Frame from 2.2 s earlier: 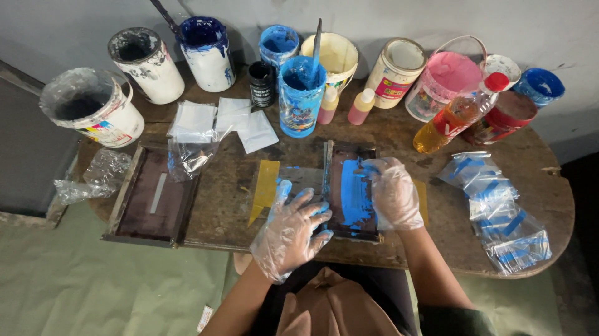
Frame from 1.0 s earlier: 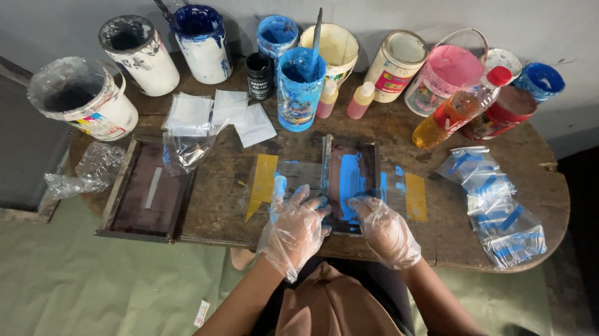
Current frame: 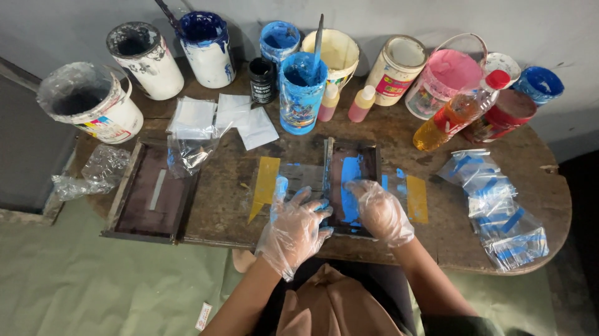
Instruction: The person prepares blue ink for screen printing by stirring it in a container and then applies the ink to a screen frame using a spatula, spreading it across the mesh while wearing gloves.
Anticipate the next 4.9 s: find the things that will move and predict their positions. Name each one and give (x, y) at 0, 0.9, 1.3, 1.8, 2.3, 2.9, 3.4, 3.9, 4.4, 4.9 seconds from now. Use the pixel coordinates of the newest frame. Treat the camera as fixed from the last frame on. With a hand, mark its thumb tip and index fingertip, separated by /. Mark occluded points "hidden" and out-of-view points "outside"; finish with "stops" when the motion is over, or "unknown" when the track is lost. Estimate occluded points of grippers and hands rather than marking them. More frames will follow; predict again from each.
wooden screen frame with blue ink: (354, 188) (355, 187) (355, 188) (355, 188) (355, 188) (354, 189) (353, 190) (354, 188) (361, 186) (393, 175)
small blue-stained squeegee: (354, 188) (377, 197) (381, 197) stops
left hand: (327, 235)/(327, 216) (330, 234)/(329, 215) (330, 232)/(330, 213) (331, 233)/(329, 215) (332, 233)/(329, 215) (298, 173)/(289, 146) (294, 166)/(280, 139) stops
right hand: (364, 196)/(350, 186) (366, 200)/(369, 189) (385, 195)/(388, 189) (377, 198)/(386, 184) (378, 222)/(396, 232) (370, 219)/(387, 230) (372, 220)/(389, 234) (376, 218)/(392, 231) (383, 221)/(397, 233) (411, 210)/(424, 227)

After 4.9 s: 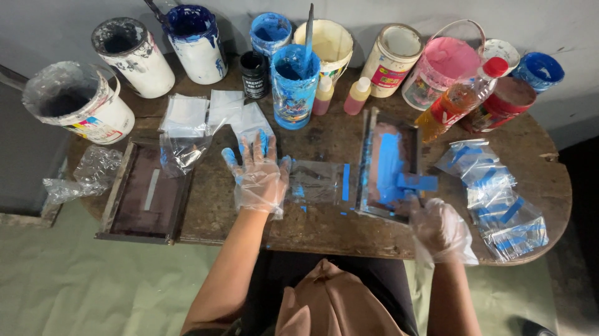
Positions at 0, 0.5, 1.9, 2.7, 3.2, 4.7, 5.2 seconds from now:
wooden screen frame with blue ink: (390, 167) (368, 172) (318, 180) stops
small blue-stained squeegee: (417, 182) (417, 182) (417, 182) (341, 190) (323, 156) (319, 160) (320, 177)
left hand: (288, 160)/(272, 135) (286, 161)/(272, 137) (292, 162)/(275, 138) (295, 164)/(273, 136) (296, 163)/(273, 137) (294, 185)/(297, 172) (292, 186)/(295, 174)
right hand: (408, 202)/(421, 219) (390, 205)/(404, 224) (341, 209)/(354, 226) (346, 192)/(365, 192) (328, 163)/(329, 146) (323, 166)/(324, 156) (327, 181)/(325, 174)

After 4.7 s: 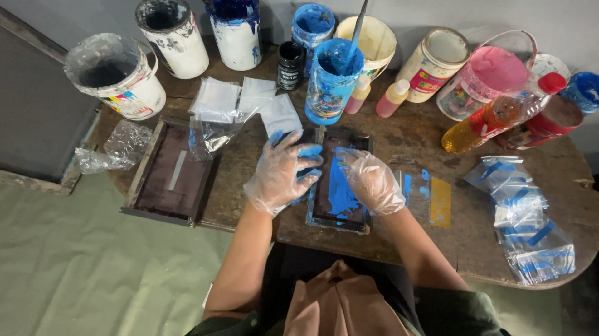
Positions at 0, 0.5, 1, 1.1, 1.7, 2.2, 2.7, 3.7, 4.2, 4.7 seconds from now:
small blue-stained squeegee: (345, 157) (344, 174) (344, 193) (343, 195) (342, 207) (375, 190) (370, 197) stops
left hand: (315, 180)/(319, 167) (314, 180)/(318, 169) (315, 177)/(317, 167) (315, 177)/(318, 167) (316, 177)/(318, 167) (317, 177)/(319, 167) (316, 178)/(320, 167) (304, 162)/(304, 154) (300, 169)/(297, 159) (299, 170)/(299, 158)
right hand: (344, 164)/(347, 154) (347, 179)/(346, 173) (350, 200)/(345, 197) (349, 204)/(344, 201) (345, 215)/(343, 215) (372, 194)/(375, 176) (366, 194)/(370, 183) (358, 219)/(379, 237) (358, 217)/(377, 231) (360, 217)/(377, 231)

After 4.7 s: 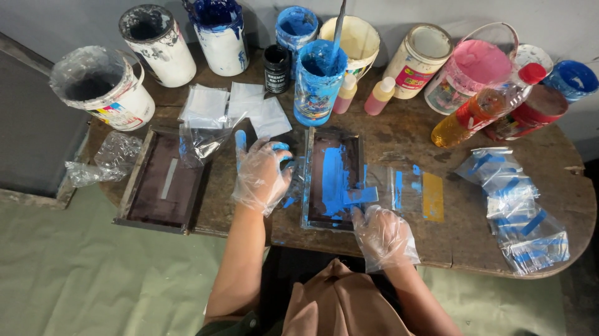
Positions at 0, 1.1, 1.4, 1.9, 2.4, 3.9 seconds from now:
wooden screen frame with blue ink: (334, 179) (375, 171) (374, 171) (321, 180) (307, 177) (302, 176)
left hand: (290, 171)/(290, 158) (293, 164)/(290, 159) (287, 158)/(286, 153) (272, 141)/(268, 136) (284, 152)/(281, 144) (282, 152)/(281, 144)
right hand: (354, 214)/(371, 227) (395, 210)/(409, 227) (392, 210)/(408, 229) (343, 210)/(360, 226) (331, 207)/(346, 222) (320, 207)/(337, 224)

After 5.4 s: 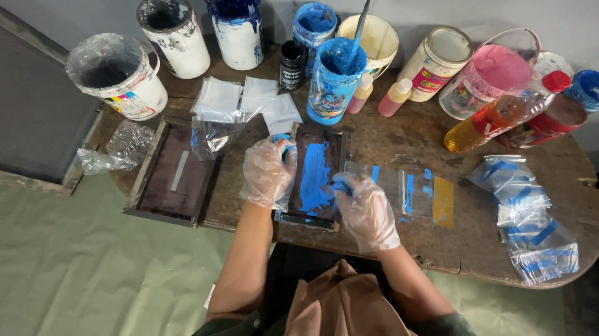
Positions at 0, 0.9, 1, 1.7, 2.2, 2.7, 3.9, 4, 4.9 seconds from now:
small blue-stained squeegee: (337, 188) (316, 190) (319, 184) (319, 151) (315, 176) (312, 206) (341, 198) (351, 198) (341, 219)
left hand: (294, 148)/(293, 146) (294, 147)/(291, 146) (293, 148)/(291, 146) (295, 148)/(290, 147) (294, 147)/(289, 144) (293, 149)/(292, 147) (292, 149)/(289, 149) (293, 149)/(290, 149) (301, 158)/(284, 139)
right hand: (335, 189)/(335, 179) (321, 196)/(317, 188) (317, 195)/(314, 185) (323, 164)/(320, 159) (326, 180)/(321, 179) (322, 211)/(311, 203) (343, 214)/(337, 195) (345, 212)/(342, 197) (413, 212)/(416, 176)

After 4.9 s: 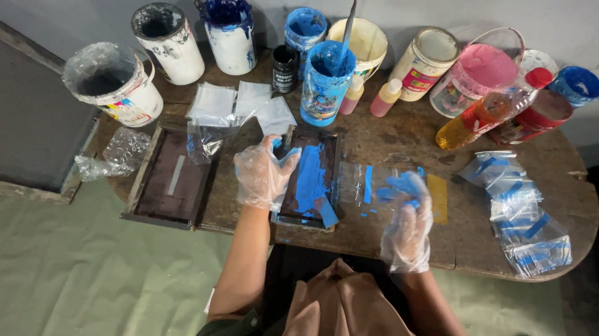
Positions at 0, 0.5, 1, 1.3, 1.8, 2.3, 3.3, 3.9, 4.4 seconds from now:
wooden screen frame with blue ink: (310, 178) (309, 179) (310, 178) (308, 176) (286, 169) (242, 185) (232, 184) stops
left hand: (295, 158)/(278, 140) (294, 159)/(278, 140) (293, 157)/(284, 151) (290, 154)/(281, 150) (267, 148)/(256, 145) (227, 157)/(213, 159) (212, 155)/(199, 158) (210, 161)/(198, 160) (210, 160)/(195, 152)
right hand: (405, 207)/(406, 172) (368, 204)/(371, 189) (361, 208)/(359, 191) (362, 206)/(359, 190) (360, 207)/(357, 189) (358, 205)/(357, 188) (351, 210)/(344, 193) (354, 216)/(346, 201) (387, 198)/(363, 189)

